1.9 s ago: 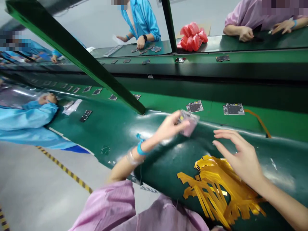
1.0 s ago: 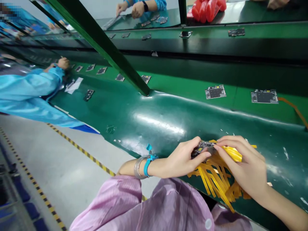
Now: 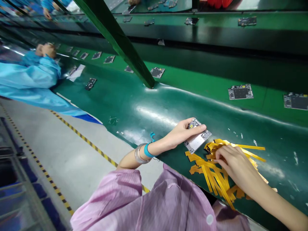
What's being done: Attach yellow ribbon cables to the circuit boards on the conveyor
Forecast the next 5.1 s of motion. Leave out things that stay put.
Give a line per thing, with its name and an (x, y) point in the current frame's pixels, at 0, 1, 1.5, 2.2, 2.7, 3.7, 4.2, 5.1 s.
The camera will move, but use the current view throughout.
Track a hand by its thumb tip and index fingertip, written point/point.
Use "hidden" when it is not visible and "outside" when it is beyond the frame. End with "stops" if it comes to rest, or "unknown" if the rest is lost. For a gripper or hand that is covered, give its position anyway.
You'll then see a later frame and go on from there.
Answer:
small circuit board: (197, 135) (230, 156) (231, 155) (233, 156) (229, 154) outside stops
small circuit board: (129, 69) (129, 69) (129, 69) (129, 69) (129, 69) (159, 70) (170, 71) (229, 150)
yellow ribbon cable: hidden (247, 164) (247, 165) (276, 199) (260, 168) (272, 84) outside outside
left hand: (209, 127)/(198, 131) (228, 163)/(216, 156) (228, 163)/(217, 156) (230, 164)/(225, 160) (236, 157)/(217, 154) (164, 78)/(171, 69) (169, 73)/(171, 68) (229, 156)/(221, 150)
right hand: (216, 157)/(219, 162) (231, 162)/(233, 168) (231, 163)/(233, 170) (229, 166)/(233, 171) (234, 154)/(229, 162) (259, 85)/(250, 88) (205, 158)/(206, 160) (237, 152)/(233, 153)

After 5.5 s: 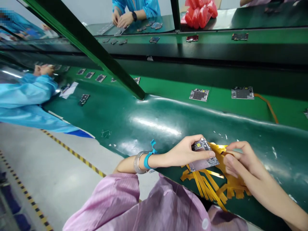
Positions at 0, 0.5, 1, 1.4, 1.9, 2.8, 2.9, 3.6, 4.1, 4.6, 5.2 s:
small circuit board: (202, 155) (200, 159) (201, 158) (200, 153) (187, 141) (269, 98) stops
small circuit board: (114, 80) (114, 80) (114, 80) (114, 80) (114, 80) (114, 80) (114, 80) (114, 80) (140, 79) (161, 78) (206, 158)
yellow ribbon cable: (226, 154) (219, 163) (218, 163) (217, 163) (206, 145) (212, 99) stops
yellow ribbon cable: hidden hidden hidden hidden hidden hidden hidden hidden (236, 153) (250, 149) (233, 169)
left hand: (217, 155)/(204, 152) (210, 164)/(206, 159) (211, 164)/(205, 160) (216, 159)/(197, 155) (196, 134)/(194, 139) (166, 113)/(169, 109) (167, 114)/(170, 111) (167, 108)/(171, 106) (155, 81)/(152, 75) (164, 80)/(163, 76) (212, 162)/(213, 156)
right hand: (226, 154)/(224, 150) (213, 164)/(219, 172) (213, 165)/(218, 173) (213, 161)/(213, 167) (196, 145)/(198, 146) (197, 163)/(194, 166) (198, 160)/(196, 166) (193, 152)/(191, 158) (235, 149)/(233, 146) (239, 149)/(239, 142) (222, 165)/(220, 167)

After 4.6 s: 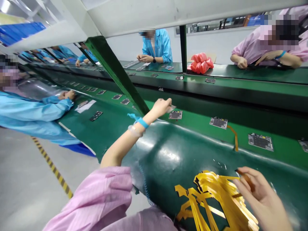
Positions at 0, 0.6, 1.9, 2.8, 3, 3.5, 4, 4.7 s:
small circuit board: (170, 108) (207, 186) (202, 194) (197, 183) (191, 140) (180, 113) (187, 114) (187, 114)
small circuit board: (126, 101) (126, 101) hidden hidden hidden hidden hidden (156, 107)
yellow ribbon cable: (248, 182) (235, 205) (222, 198) (228, 197) (211, 141) (194, 119) (203, 119) (203, 119)
left hand: (172, 109)/(171, 105) (212, 193)/(213, 186) (213, 197)/(216, 191) (211, 176)/(205, 179) (197, 133)/(193, 132) (178, 105)/(179, 102) (160, 108)/(157, 103) (160, 104)/(158, 102)
right hand: (236, 179)/(237, 172) (222, 196)/(220, 199) (216, 196)/(220, 210) (225, 186)/(218, 184) (229, 183)/(228, 172) (196, 187)/(196, 193) (198, 187)/(195, 187) (199, 190)/(199, 194)

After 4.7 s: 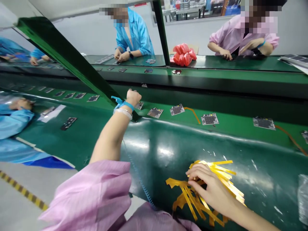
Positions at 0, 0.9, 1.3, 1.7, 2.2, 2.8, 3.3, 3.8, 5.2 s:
small circuit board: (139, 105) (203, 170) (206, 171) (199, 174) (196, 180) (195, 180) (196, 174) (191, 172) (174, 111)
yellow ribbon cable: hidden (225, 170) (228, 178) (219, 176) (217, 184) (215, 184) (213, 177) (215, 174) (190, 112)
left hand: (144, 101)/(141, 100) (206, 175)/(205, 175) (210, 174)/(212, 166) (213, 174)/(204, 175) (208, 184)/(201, 183) (210, 188)/(201, 184) (210, 179)/(199, 177) (204, 170)/(195, 174) (153, 114)/(154, 113)
right hand: (191, 181)/(191, 185) (218, 169)/(217, 170) (219, 174)/(217, 172) (218, 175)/(218, 184) (210, 181)/(215, 191) (207, 182)/(212, 191) (206, 179)/(207, 184) (219, 165)/(210, 174) (189, 182)/(189, 187)

